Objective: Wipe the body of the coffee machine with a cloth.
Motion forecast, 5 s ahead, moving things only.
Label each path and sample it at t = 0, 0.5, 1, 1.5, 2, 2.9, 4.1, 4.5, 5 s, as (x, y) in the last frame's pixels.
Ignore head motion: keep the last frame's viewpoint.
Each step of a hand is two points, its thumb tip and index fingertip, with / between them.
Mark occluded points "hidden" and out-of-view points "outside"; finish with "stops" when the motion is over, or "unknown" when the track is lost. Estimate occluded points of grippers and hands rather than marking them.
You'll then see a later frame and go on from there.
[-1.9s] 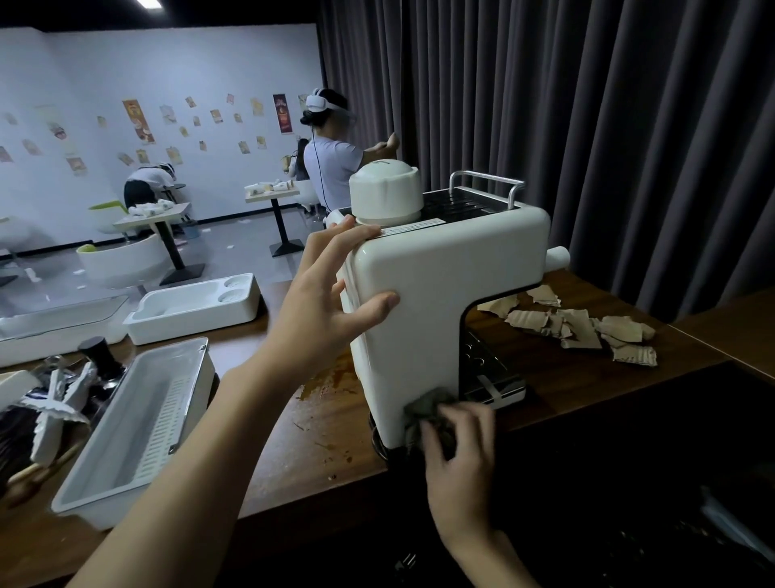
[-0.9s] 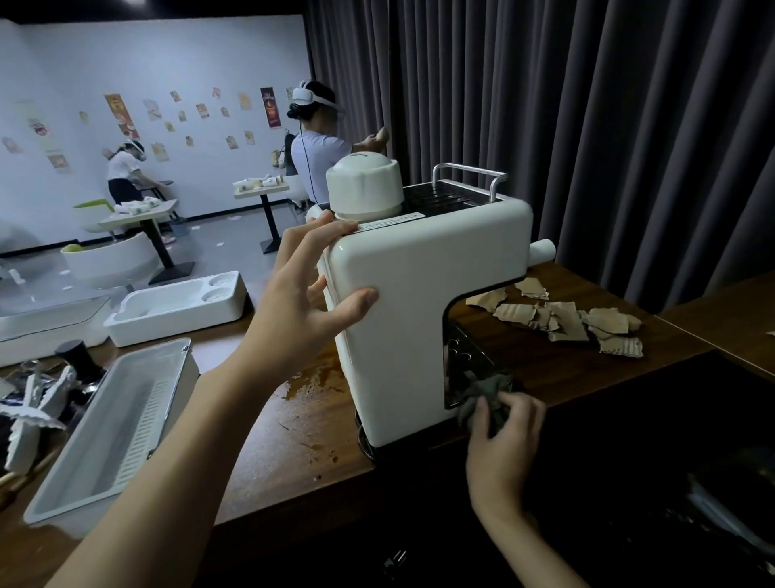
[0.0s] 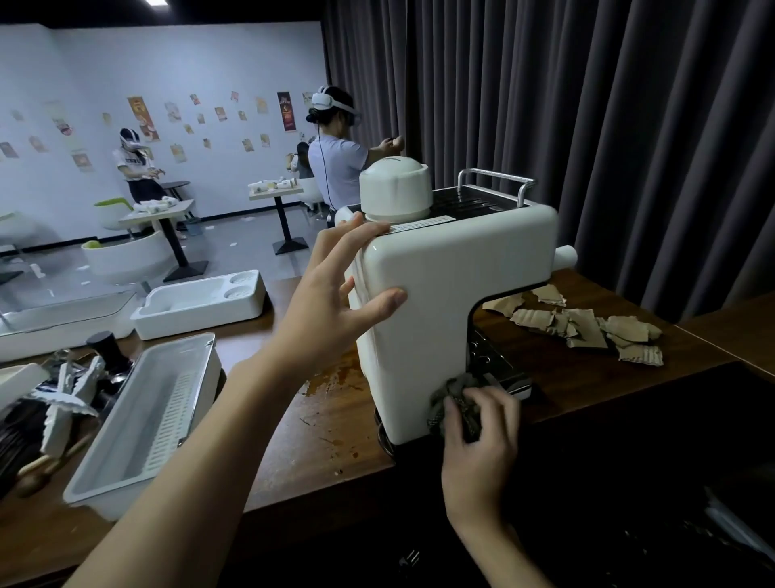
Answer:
dark green cloth: (455, 404) (445, 395) (404, 383) (479, 304) (500, 253) (490, 218) (471, 204) stops
left hand: (408, 291)/(392, 230) (408, 290)/(393, 229) (405, 287)/(392, 229) (405, 284)/(393, 229) (405, 283)/(394, 228) (407, 287)/(395, 228) (427, 182)/(409, 163) (426, 186)/(405, 150) (441, 191)/(382, 123)
right hand: (447, 406)/(460, 394) (438, 395)/(449, 379) (395, 384)/(399, 363) (479, 296)/(486, 282) (496, 249)/(500, 230) (485, 204)/(479, 192) (456, 201)/(450, 192) stops

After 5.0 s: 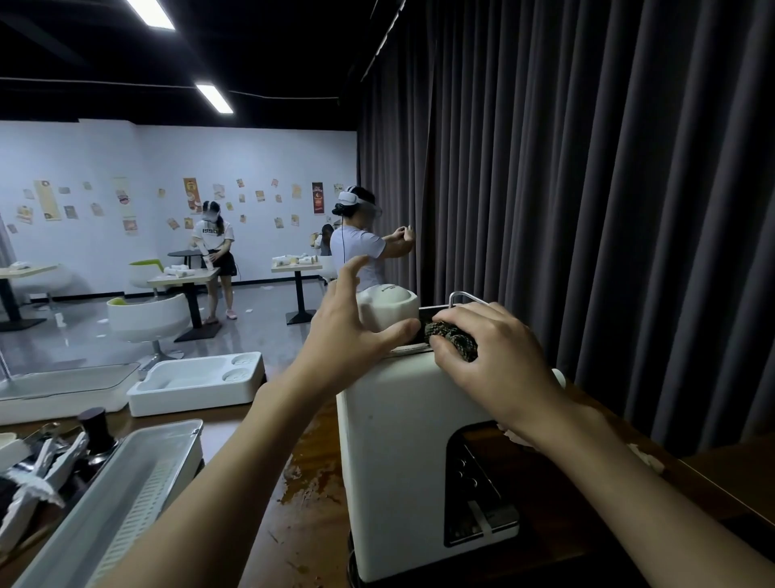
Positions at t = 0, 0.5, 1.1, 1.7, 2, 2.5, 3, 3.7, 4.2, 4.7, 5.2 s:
dark green cloth: (452, 338) (453, 338) (452, 339) (453, 340) (453, 342) (478, 327) (618, 434) outside outside outside (751, 458)
round white cap: (387, 313) (386, 311) (386, 310) (387, 307) (386, 307) (403, 289) (528, 430) (663, 459) (673, 461) (670, 453) (640, 455)
left hand: (421, 325)/(376, 259) (416, 324)/(370, 261) (417, 327)/(374, 262) (414, 324)/(369, 265) (406, 321)/(366, 264) (432, 311)/(371, 240) (564, 465)/(541, 391) (650, 451)/(663, 438) (752, 502)/(666, 434) (740, 507)/(654, 424) (709, 537)/(625, 405)
right hand: (436, 337)/(432, 321) (436, 337)/(434, 321) (437, 338)/(434, 322) (430, 337)/(432, 320) (431, 340)/(432, 319) (465, 326)/(467, 296) (597, 416)/(602, 380) (758, 454)/(746, 412) (760, 458)/(757, 420) (769, 448)/(765, 407) (731, 446)/(706, 401)

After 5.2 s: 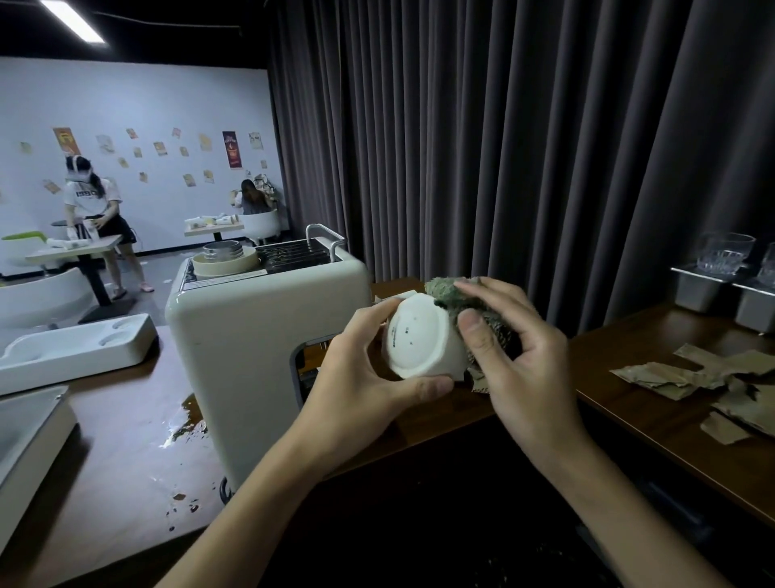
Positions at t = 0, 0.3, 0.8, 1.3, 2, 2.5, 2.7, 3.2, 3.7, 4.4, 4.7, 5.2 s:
dark green cloth: (475, 321) (473, 330) (461, 338) (457, 342) (452, 335) (450, 323) (452, 323) (452, 321) (461, 309) (449, 313) (443, 326) (445, 313)
round white cap: (424, 338) (422, 344) (405, 348) (398, 336) (391, 338) (388, 326) (390, 325) (389, 324) (402, 328) (396, 336) (381, 333) (382, 324)
left hand: (454, 387)/(415, 300) (428, 396)/(406, 292) (427, 393)/(406, 300) (431, 378)/(385, 301) (420, 374)/(375, 299) (422, 361)/(366, 281) (415, 362)/(374, 280) (424, 370)/(358, 298) (403, 375)/(373, 284) (397, 379)/(375, 289) (415, 372)/(353, 287) (402, 375)/(349, 278)
right hand: (460, 314)/(451, 283) (458, 317)/(451, 289) (439, 329)/(434, 299) (436, 335)/(437, 305) (427, 330)/(427, 297) (418, 321)/(422, 289) (420, 317)/(420, 282) (427, 314)/(428, 279) (428, 306)/(423, 276) (418, 317)/(408, 282) (419, 314)/(407, 287) (426, 294)/(406, 272)

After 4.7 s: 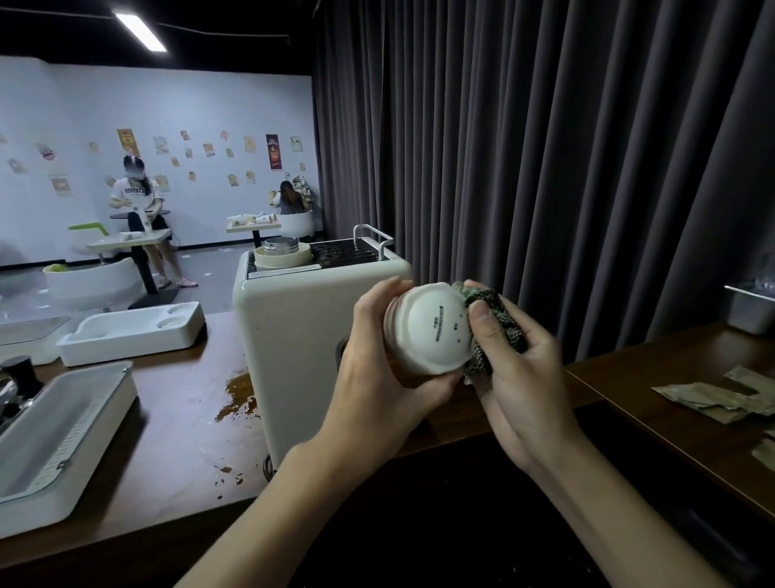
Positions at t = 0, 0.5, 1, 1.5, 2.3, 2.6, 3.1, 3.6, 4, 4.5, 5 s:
dark green cloth: (492, 325) (493, 313) (464, 319) (453, 322) (376, 280) (338, 258) (332, 266) stops
round white cap: (430, 329) (432, 320) (428, 353) (402, 333) (270, 240) (256, 217) (279, 235) stops
left hand: (460, 367)/(406, 284) (450, 369)/(404, 275) (448, 388)/(425, 307) (431, 366)/(384, 299) (309, 253)/(251, 203) (285, 216)/(236, 204) (303, 230)/(260, 223) (311, 240)/(263, 202) (294, 237)/(256, 190) (294, 232)/(251, 197) (297, 233)/(252, 197)
right hand: (471, 311)/(456, 287) (477, 294)/(456, 273) (441, 314)/(426, 281) (430, 327)/(417, 294) (359, 283)/(353, 258) (331, 262)/(322, 240) (321, 257)/(324, 255) stops

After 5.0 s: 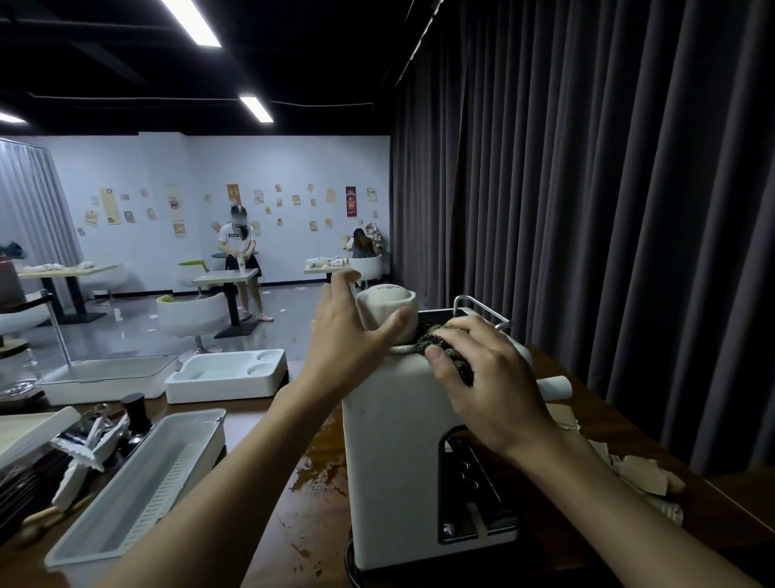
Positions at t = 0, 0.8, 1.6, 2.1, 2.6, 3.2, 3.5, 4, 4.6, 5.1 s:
dark green cloth: (444, 354) (444, 354) (443, 354) (444, 353) (444, 355) (460, 329) (471, 339) (457, 331) (438, 319) (436, 323)
left hand: (407, 310)/(363, 270) (403, 312)/(364, 271) (391, 311)/(368, 267) (412, 311)/(368, 268) (400, 312)/(365, 265) (408, 324)/(379, 282) (411, 336)/(383, 284) (430, 344)/(388, 284) (428, 353)/(384, 283) (427, 354)/(384, 285)
right hand: (433, 341)/(431, 334) (438, 341)/(431, 336) (437, 342)/(431, 335) (437, 343)/(432, 334) (436, 344)/(431, 335) (438, 330)/(440, 308) (465, 336)/(442, 322) (446, 332)/(442, 330) (434, 320)/(424, 313) (435, 327)/(424, 326)

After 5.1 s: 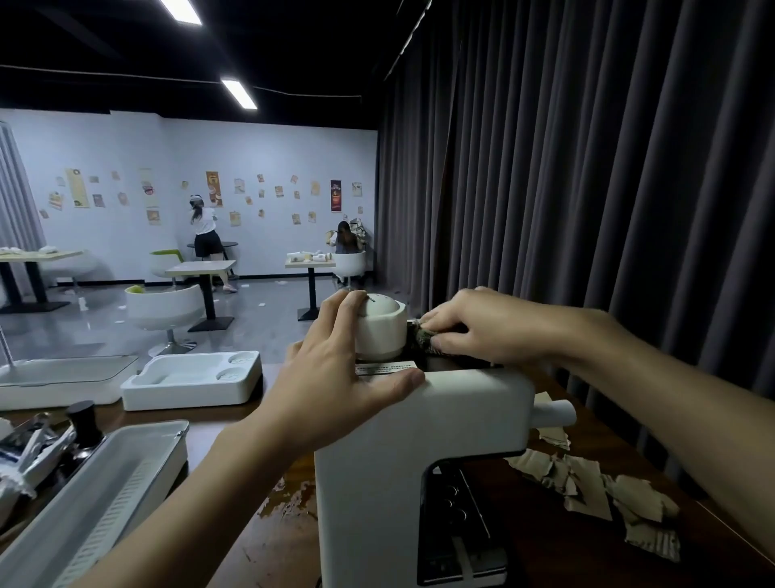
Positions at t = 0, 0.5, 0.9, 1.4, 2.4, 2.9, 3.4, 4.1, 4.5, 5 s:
dark green cloth: (429, 336) (433, 343) (426, 338) (436, 354) (429, 381) (474, 367) (508, 410) (378, 380) (393, 335) (379, 353)
white coffee machine: (408, 459) (408, 459) (408, 459) (408, 459) (408, 479) (420, 479) (443, 488) (432, 487) stops
left hand: (421, 377)/(371, 291) (423, 377)/(373, 291) (418, 377)/(371, 288) (420, 382)/(368, 288) (388, 462)/(380, 303) (445, 442)/(395, 306) (481, 426)/(415, 308) (370, 376)/(381, 327) (397, 321)/(413, 306) (387, 358)/(402, 352)
right hand: (428, 340)/(414, 338) (428, 350)/(411, 332) (421, 342)/(424, 350) (439, 364)/(430, 361) (440, 380)/(422, 364) (485, 367)/(469, 343) (510, 413)/(487, 364) (414, 425)/(418, 372) (456, 415)/(489, 323) (454, 422)/(493, 321)

